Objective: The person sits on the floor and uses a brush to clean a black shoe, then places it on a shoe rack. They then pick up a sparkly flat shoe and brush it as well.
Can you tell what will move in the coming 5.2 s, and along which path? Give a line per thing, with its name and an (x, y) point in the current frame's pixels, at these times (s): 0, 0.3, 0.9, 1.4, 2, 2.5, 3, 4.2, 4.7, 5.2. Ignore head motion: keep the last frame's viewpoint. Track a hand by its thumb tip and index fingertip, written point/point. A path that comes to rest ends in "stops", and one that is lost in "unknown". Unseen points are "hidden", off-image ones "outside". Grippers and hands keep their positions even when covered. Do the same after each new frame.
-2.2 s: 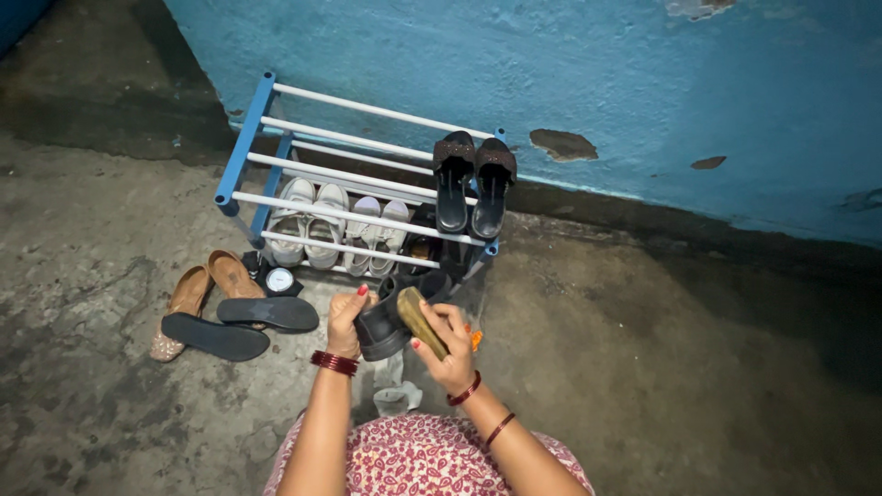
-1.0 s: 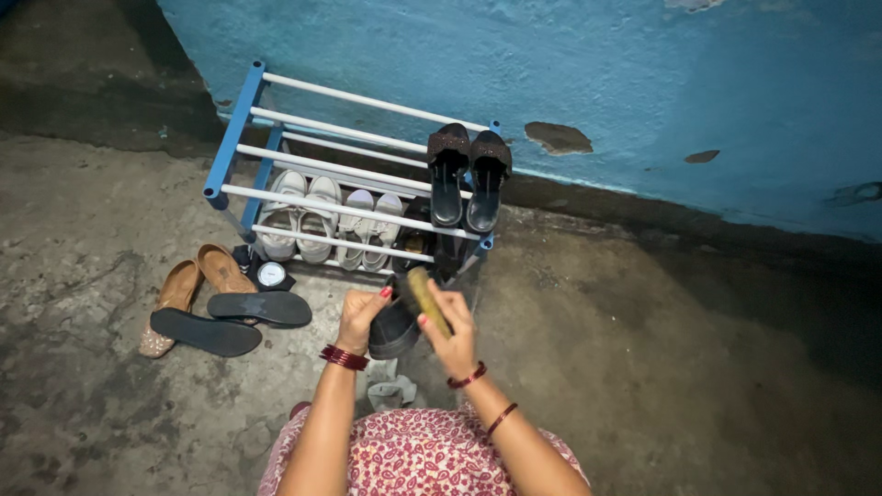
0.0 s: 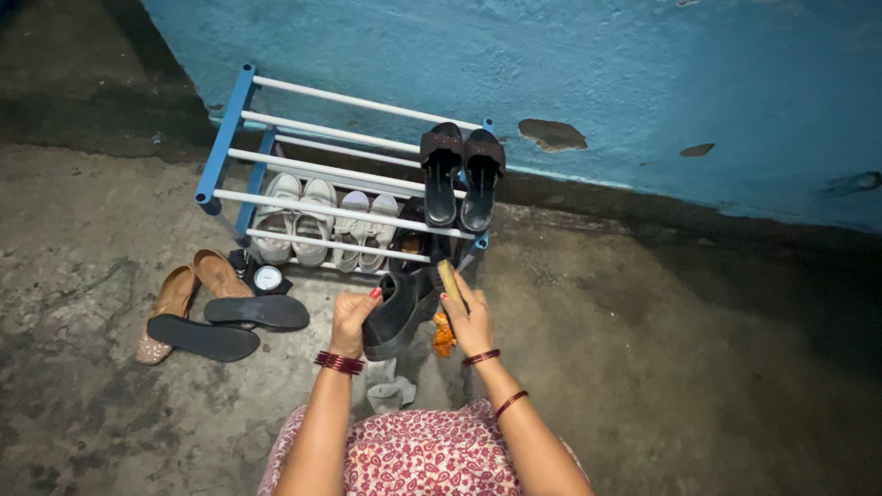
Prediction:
black lace-up shoe: (395, 311) (388, 315) (401, 280) (405, 288) (418, 282) (400, 270) (393, 284) stops
wooden shoe brush: (449, 285) (416, 313) (447, 287) (454, 281) (453, 286) (418, 300) (444, 281) (421, 292) (410, 303) (425, 292)
left hand: (373, 292)/(371, 319) (376, 289)/(368, 319) (439, 343)/(424, 351) (442, 337)/(426, 347) (403, 314)/(410, 306) (365, 291)/(383, 294) (374, 283)/(385, 299) (351, 280)/(379, 294) (368, 283)/(386, 287) (378, 284)/(388, 292)
right hand: (444, 296)/(455, 270) (411, 334)/(418, 296) (431, 304)/(444, 281) (427, 310)/(457, 269) (428, 308)/(464, 266) (400, 323)/(426, 275) (433, 297)/(448, 266) (415, 313)/(424, 279) (403, 328)/(409, 289) (415, 314)/(428, 274)

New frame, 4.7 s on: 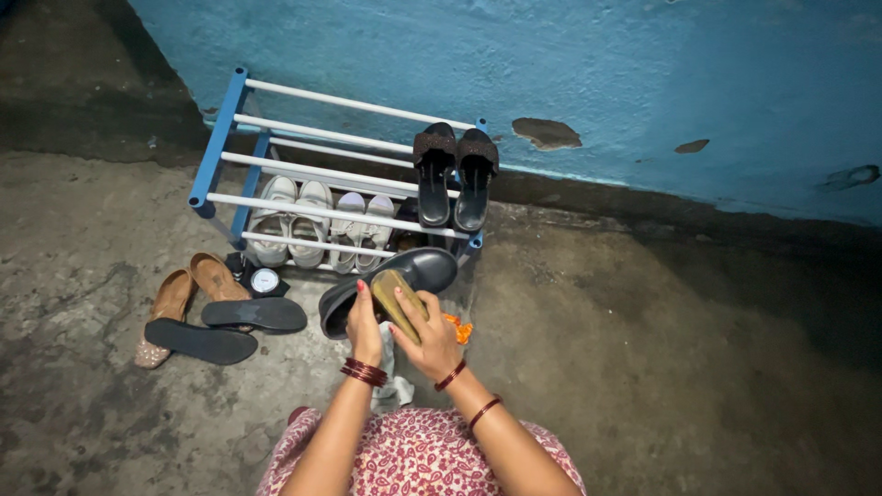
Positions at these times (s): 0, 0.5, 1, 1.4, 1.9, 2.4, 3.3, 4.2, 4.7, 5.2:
black lace-up shoe: (384, 287) (381, 284) (385, 289) (380, 287) (378, 284) (372, 285) (378, 283) (396, 285) (406, 267) (407, 276)
wooden shoe brush: (400, 304) (414, 293) (450, 275) (444, 276) (432, 280) (405, 298) (458, 272) (400, 304) (403, 302) (439, 281)
left hand: (359, 286)/(378, 289) (369, 286)/(381, 294) (376, 289)/(386, 301) (386, 292)/(382, 304) (400, 304)/(393, 311) (393, 308)/(393, 301) (402, 305)/(396, 304) (368, 302)/(379, 294) (357, 297)/(366, 296) (363, 295)/(371, 300)
right hand: (393, 329)/(398, 291) (405, 316)/(418, 276) (438, 292)/(460, 258) (433, 295)/(449, 260) (426, 301)/(436, 268) (405, 323)/(407, 289) (449, 286)/(468, 257) (397, 329)/(400, 293) (396, 329)/(409, 290) (427, 300)/(450, 267)

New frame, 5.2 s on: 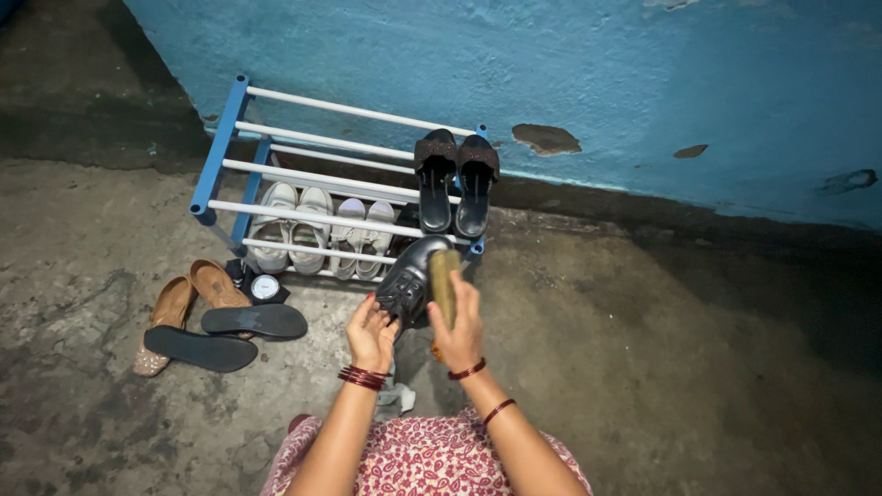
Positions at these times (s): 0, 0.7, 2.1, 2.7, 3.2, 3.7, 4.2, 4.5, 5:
black lace-up shoe: (411, 280) (396, 284) (387, 296) (386, 300) (386, 295) (376, 295) (376, 291) (364, 289) (394, 293)
wooden shoe brush: (444, 285) (432, 291) (407, 308) (404, 313) (431, 289) (442, 283) (451, 288) (404, 304) (427, 288)
left hand: (367, 299)/(375, 304) (360, 293)/(379, 298) (371, 295)/(390, 296) (379, 297)/(391, 297) (403, 303)/(405, 303) (412, 314)/(403, 310) (398, 318)/(401, 309) (398, 331)/(400, 329) (403, 343)/(412, 334)
right hand: (431, 304)/(455, 271) (422, 313)/(439, 277) (401, 334)/(407, 297) (398, 339)/(404, 301) (425, 313)/(437, 278) (437, 303)/(446, 271) (446, 303)/(456, 275) (408, 331)/(408, 297) (427, 311)/(436, 278)

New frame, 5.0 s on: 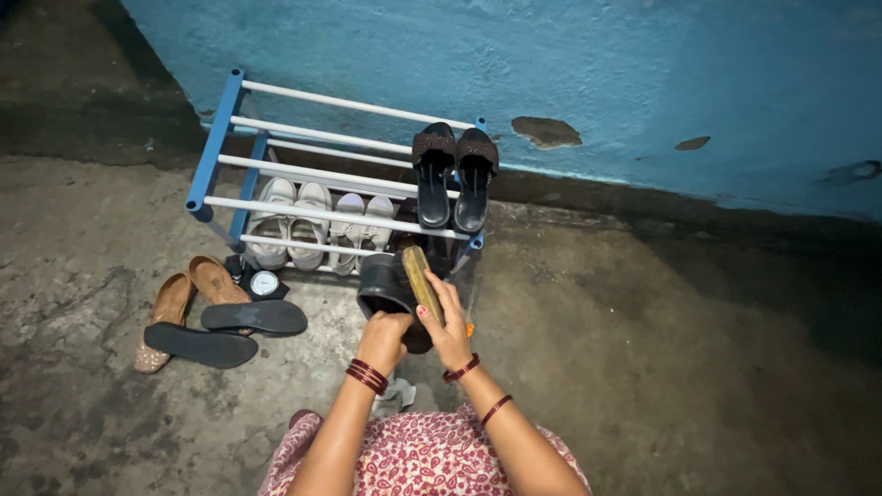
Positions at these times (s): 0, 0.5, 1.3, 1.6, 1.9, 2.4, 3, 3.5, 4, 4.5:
black lace-up shoe: (389, 289) (409, 295) (397, 284) (398, 276) (394, 288) (380, 303) (378, 313) (384, 316) (388, 317) (395, 319)
wooden shoe brush: (420, 284) (444, 283) (418, 294) (436, 281) (416, 295) (407, 303) (410, 302) (410, 324) (420, 301) (442, 285)
left hand: (398, 339)/(407, 330) (412, 349)/(417, 341) (365, 295)/(396, 286) (346, 292)/(388, 282) (342, 291)/(383, 282) (363, 292)/(384, 288) (340, 285)/(362, 318) (343, 284)/(349, 317) (354, 292)/(354, 321) (370, 298)/(365, 329)
right hand: (420, 308)/(429, 274) (424, 310)/(461, 263) (408, 317)/(429, 273) (428, 298)/(446, 263) (409, 316)/(423, 277) (402, 324)/(410, 286) (408, 321)/(413, 284) (408, 348)/(410, 308) (414, 320)/(422, 283) (434, 297)/(447, 267)

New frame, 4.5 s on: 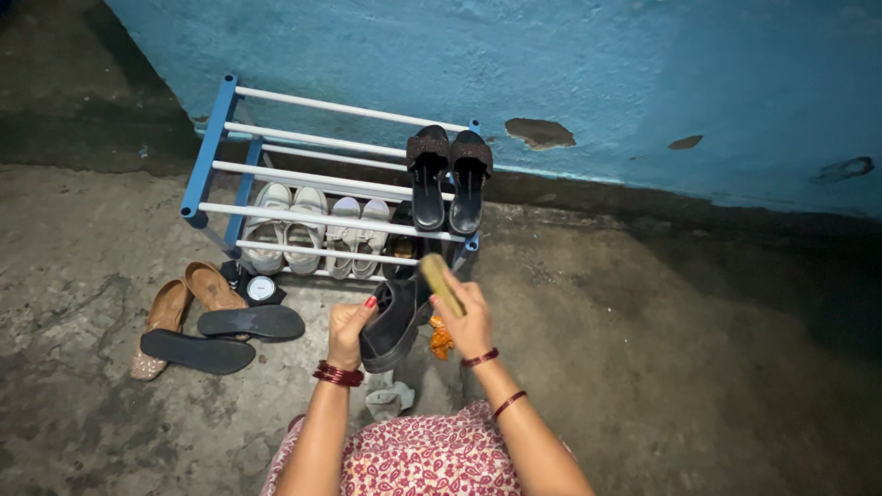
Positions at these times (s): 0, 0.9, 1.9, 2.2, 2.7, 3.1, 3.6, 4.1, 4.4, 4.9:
black lace-up shoe: (394, 321) (402, 289) (416, 278) (408, 276) (397, 281) (381, 292) (371, 293) (374, 293) (364, 294) (362, 294)
wooden shoe brush: (441, 287) (444, 284) (443, 287) (433, 296) (435, 284) (408, 308) (433, 284) (461, 276) (401, 312) (408, 299)
left hand: (368, 301)/(363, 332) (437, 348)/(422, 359) (380, 306)/(401, 305) (374, 305)/(397, 300) (360, 291)/(382, 297) (374, 296)/(394, 300) (400, 308)/(395, 315) (404, 311)/(397, 318) (390, 317)/(394, 310) (394, 315)/(398, 310)
right hand: (433, 299)/(445, 268) (428, 314)/(449, 273) (426, 314)/(459, 267) (417, 320)/(445, 272) (428, 301)/(445, 264) (403, 327)/(413, 286) (424, 301)/(442, 265) (452, 287)/(473, 257) (402, 336)/(405, 293) (407, 325)/(416, 282)

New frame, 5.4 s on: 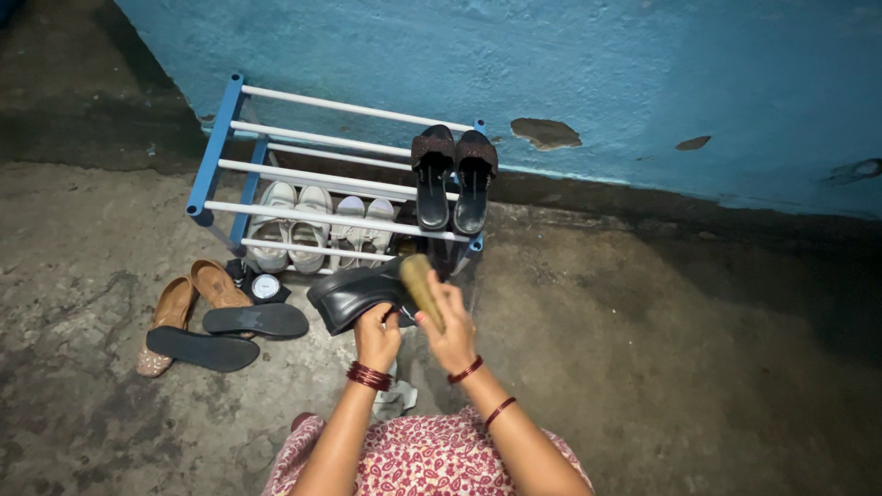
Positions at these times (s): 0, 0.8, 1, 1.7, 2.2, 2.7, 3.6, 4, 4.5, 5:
black lace-up shoe: (364, 291) (368, 290) (374, 290) (381, 291) (396, 288) (392, 283) (389, 279) (396, 280) (387, 269) (377, 275)
wooden shoe brush: (422, 289) (431, 287) (441, 285) (413, 298) (452, 278) (433, 282) (400, 310) (476, 271) (419, 317) (415, 320)
left hand: (394, 313)/(395, 310) (387, 321)/(399, 307) (389, 321)/(401, 308) (380, 305)/(383, 295) (353, 301)/(364, 299) (323, 290)/(376, 281) (329, 291)/(364, 296) (327, 291)/(368, 289) (324, 297)/(366, 279) (343, 302)/(370, 300)
right hand: (418, 314)/(432, 273) (427, 310)/(439, 277) (434, 305)/(447, 272) (411, 324)/(420, 287) (442, 299)/(461, 266) (426, 307)/(443, 271) (398, 337)/(406, 298) (462, 286)/(487, 264) (395, 342)/(405, 318) (393, 334)/(407, 313)

